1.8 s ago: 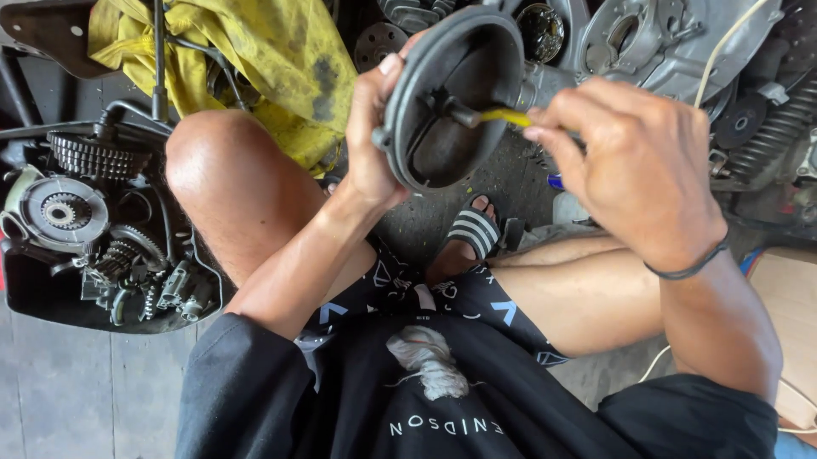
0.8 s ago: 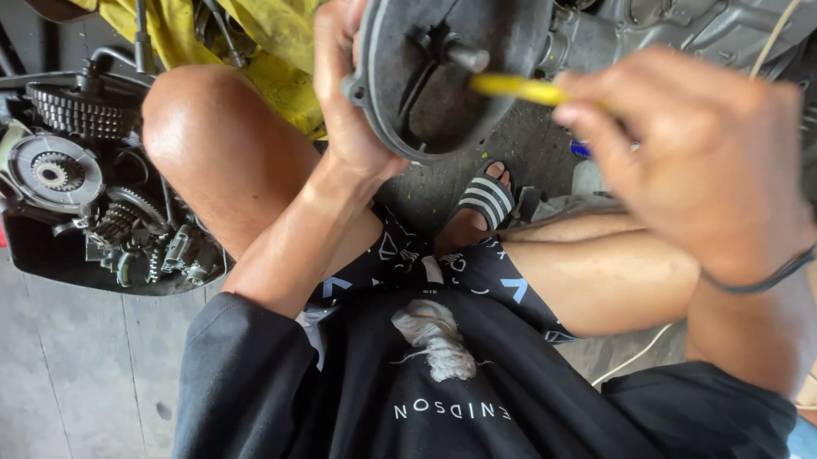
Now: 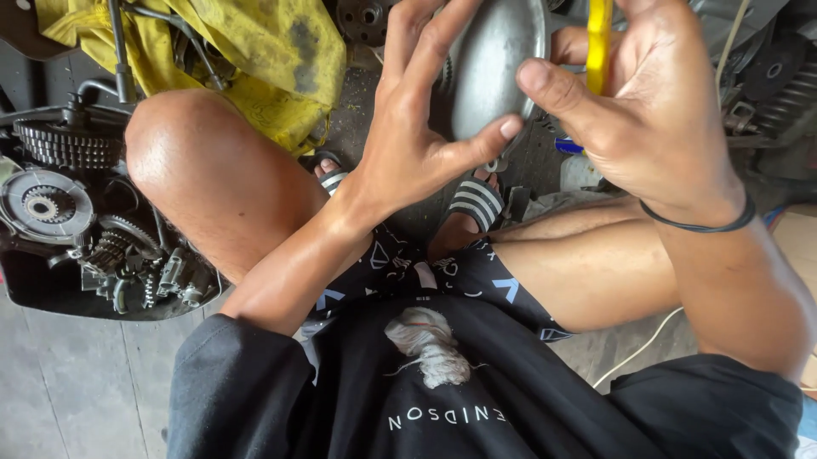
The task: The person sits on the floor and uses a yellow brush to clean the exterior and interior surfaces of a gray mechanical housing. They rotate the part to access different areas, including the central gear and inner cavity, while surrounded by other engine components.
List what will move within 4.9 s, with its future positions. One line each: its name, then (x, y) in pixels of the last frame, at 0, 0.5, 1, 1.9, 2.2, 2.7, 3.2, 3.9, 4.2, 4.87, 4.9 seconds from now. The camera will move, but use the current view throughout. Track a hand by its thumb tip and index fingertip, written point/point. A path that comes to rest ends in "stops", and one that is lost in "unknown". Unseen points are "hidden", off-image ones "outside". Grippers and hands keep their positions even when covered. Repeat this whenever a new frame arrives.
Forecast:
gray metal domed housing: (498, 70) (513, 53) (509, 40) (481, 118) (459, 92) (394, 36) (404, 30) (442, 68) (451, 76) (459, 77) (460, 75)
yellow-handled wire brush: (597, 45) outside outside (577, 26) (644, 38) (534, 91) (485, 152) (468, 157) (507, 117) (506, 123) (520, 107)
left hand: (519, 116)/outside (391, 33)/(463, 1) (400, 35)/(449, 10) (379, 63)/(523, 64) (360, 38)/outside outside outside (351, 16)/outside (373, 27)/(472, 2) (391, 28)/(479, 28) (392, 28)/(477, 39)
right hand: (519, 70)/outside (603, 51)/outside (622, 5)/outside (539, 75)/(515, 11) (643, 46)/outside (548, 120)/(555, 122) (500, 162)/(479, 153) (482, 175)/(458, 158) (508, 137)/(503, 113) (516, 136)/(511, 121) (526, 125)/(524, 110)

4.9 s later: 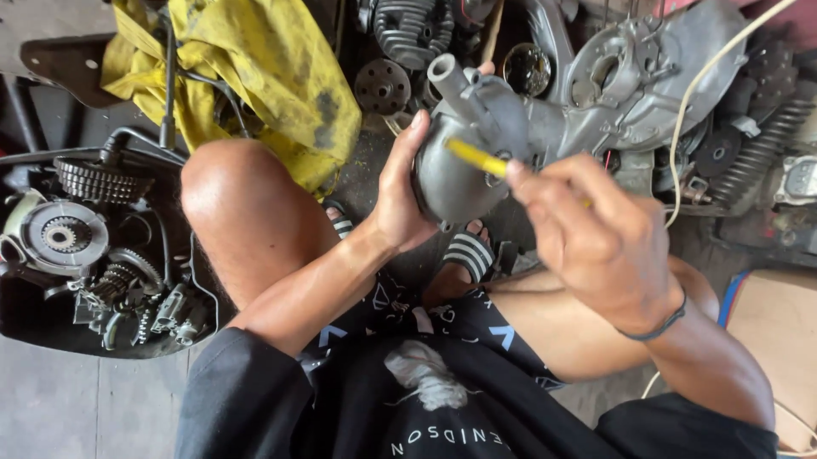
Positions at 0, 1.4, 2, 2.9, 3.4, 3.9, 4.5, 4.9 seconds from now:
gray metal domed housing: (470, 148) (466, 148) (445, 134) (436, 127) (424, 119) (423, 122) (410, 114) (410, 106)
yellow-handled wire brush: (516, 173) (511, 187) (473, 222) (495, 202) (483, 186) (477, 173) (479, 187) (502, 168)
left hand: (421, 113)/(482, 124) (406, 106)/(492, 128) (368, 96)/(457, 50) (349, 94)/(441, 42) (350, 104)/(402, 36) (357, 106)/(407, 53) (333, 98)/(385, 39) (316, 84)/(400, 36)
right hand: (521, 187)/(519, 176) (513, 199)/(513, 190) (490, 232)/(468, 219) (506, 216)/(492, 197) (526, 233)/(485, 186) (503, 216)/(478, 174) (511, 237)/(480, 188) (528, 200)/(499, 180)

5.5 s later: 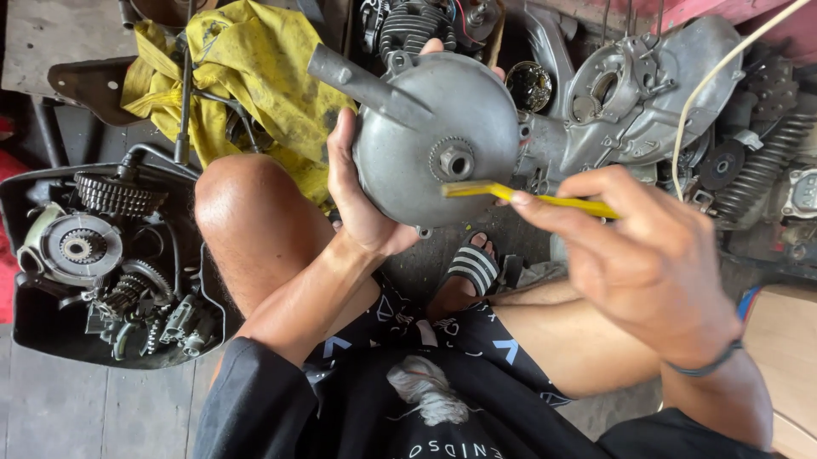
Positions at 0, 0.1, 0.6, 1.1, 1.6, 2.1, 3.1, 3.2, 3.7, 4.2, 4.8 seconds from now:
gray metal domed housing: (435, 140) (440, 144) (465, 168) (426, 135) (425, 132) (422, 126) (469, 119) (462, 118) (465, 129) (470, 134) (487, 149)
yellow-handled wire brush: (531, 198) (565, 192) (543, 189) (518, 197) (550, 171) (492, 218) (530, 184) (487, 218) (485, 212) (481, 216) (531, 188)
left hand: (341, 106)/(439, 48) (347, 108)/(447, 54) (385, 138)/(477, 125) (329, 112)/(418, 52) (329, 102)/(423, 38) (320, 102)/(418, 48) (386, 66)/(493, 60) (389, 68)/(487, 55) (404, 81)/(478, 47) (414, 89)/(494, 89) (436, 100)/(512, 113)
right hand: (580, 210)/(524, 205) (606, 207)/(564, 192) (595, 198)/(548, 183) (544, 238)/(524, 189) (587, 181)/(548, 164) (535, 218)/(489, 216) (556, 213)/(526, 186) (541, 245)/(481, 219) (517, 229)/(481, 214) (524, 232)/(479, 219) (550, 211)/(525, 192)

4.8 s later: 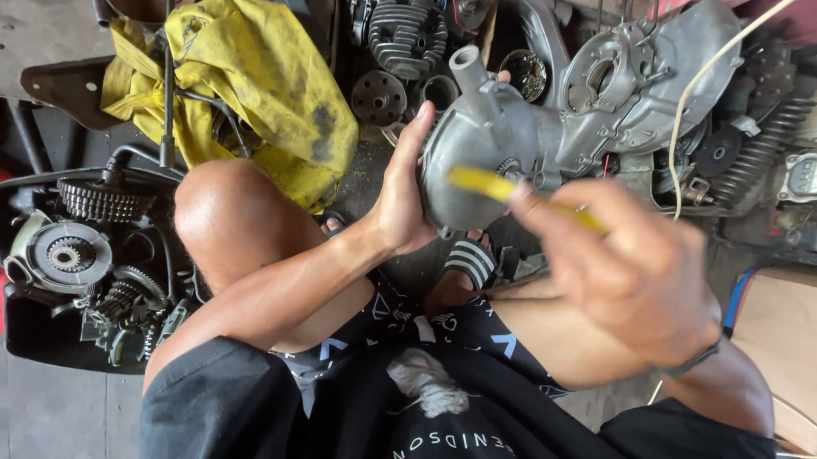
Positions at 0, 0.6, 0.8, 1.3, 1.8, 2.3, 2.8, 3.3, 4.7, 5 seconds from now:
gray metal domed housing: (477, 154) (478, 162) (481, 163) (484, 172) (497, 184) (492, 167) (495, 171) (495, 176) (477, 164) (480, 164)
yellow-handled wire brush: (523, 195) (532, 192) (512, 211) (558, 170) (575, 157) (575, 177) (559, 166) (554, 156) (546, 160) (539, 168)
left hand: (424, 107)/(502, 116) (436, 109)/(503, 92) (433, 111)/(506, 129) (429, 111)/(515, 102) (447, 115)/(536, 136) (435, 105)/(523, 92) (439, 107)/(524, 91) (442, 113)/(528, 98) (432, 101)/(506, 141) (440, 102)/(515, 141)
right hand: (543, 217)/(517, 199) (555, 207)/(529, 197) (534, 221)/(505, 211) (594, 178)/(556, 176) (604, 163)/(568, 160) (598, 185)/(572, 183) (587, 198)/(563, 168) (579, 186)/(558, 159) (575, 208)/(545, 167) (553, 209)/(535, 175)

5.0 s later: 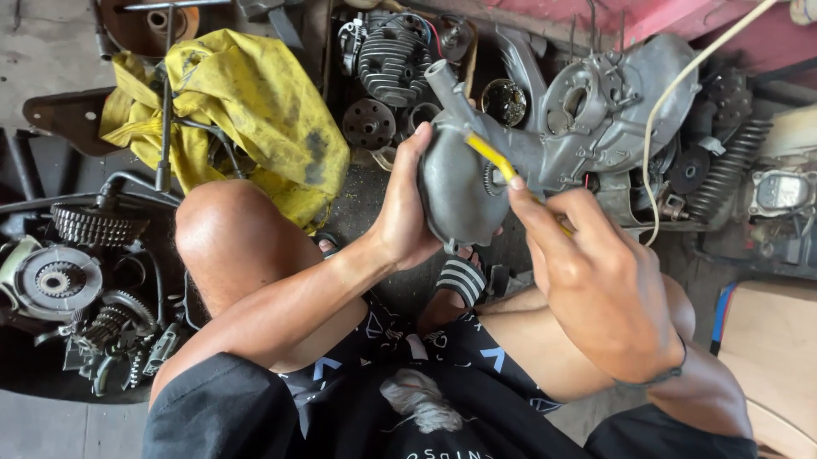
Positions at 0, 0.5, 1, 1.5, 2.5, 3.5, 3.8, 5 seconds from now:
gray metal domed housing: (463, 180) (476, 188) (481, 191) (487, 195) (488, 197) (489, 249) (488, 265) (480, 292)
yellow-handled wire brush: (517, 182) (510, 176) (538, 172) (541, 176) (552, 153) (579, 193) (580, 199) (594, 174)
left hand: (425, 123)/(495, 159) (443, 131)/(501, 174) (452, 140)/(509, 176) (494, 193)/(501, 166) (487, 202)/(490, 173) (458, 234)/(509, 227) (446, 247)/(495, 254) (438, 259)/(486, 269)
right hand: (532, 220)/(513, 189) (527, 207)/(503, 182) (566, 204)/(533, 178) (577, 213)/(537, 183) (584, 177)/(557, 164) (601, 205)/(589, 202) (587, 208)/(593, 214) (587, 173)/(584, 192)

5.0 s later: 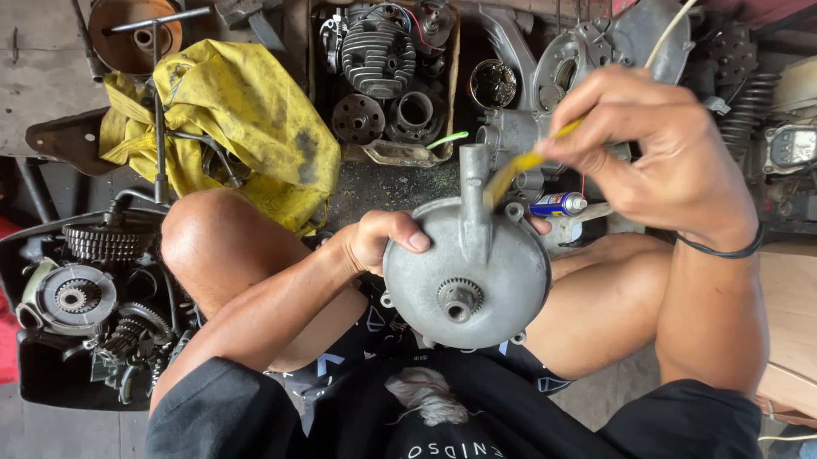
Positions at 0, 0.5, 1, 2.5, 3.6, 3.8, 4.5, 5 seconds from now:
gray metal domed housing: (466, 272) (462, 228) (440, 147) (454, 169) (468, 169) (472, 177) (506, 205) (487, 235)
yellow-handled wire brush: (554, 138) (552, 167) (517, 135) (559, 122) (547, 125) (531, 163) (603, 152) (560, 214)
left hand: (420, 242)/(472, 249) (416, 210)/(473, 198) (389, 138)/(440, 119) (403, 124)/(475, 131) (430, 122)/(496, 137) (441, 125)/(495, 146) (474, 165)/(521, 158) (452, 199)/(510, 199)
right hand: (548, 138)/(546, 157) (564, 168)/(572, 174) (543, 150)/(517, 133) (497, 145)/(548, 124) (483, 158)/(539, 131) (464, 203)/(526, 167) (540, 173)/(595, 146) (493, 255)/(557, 207)

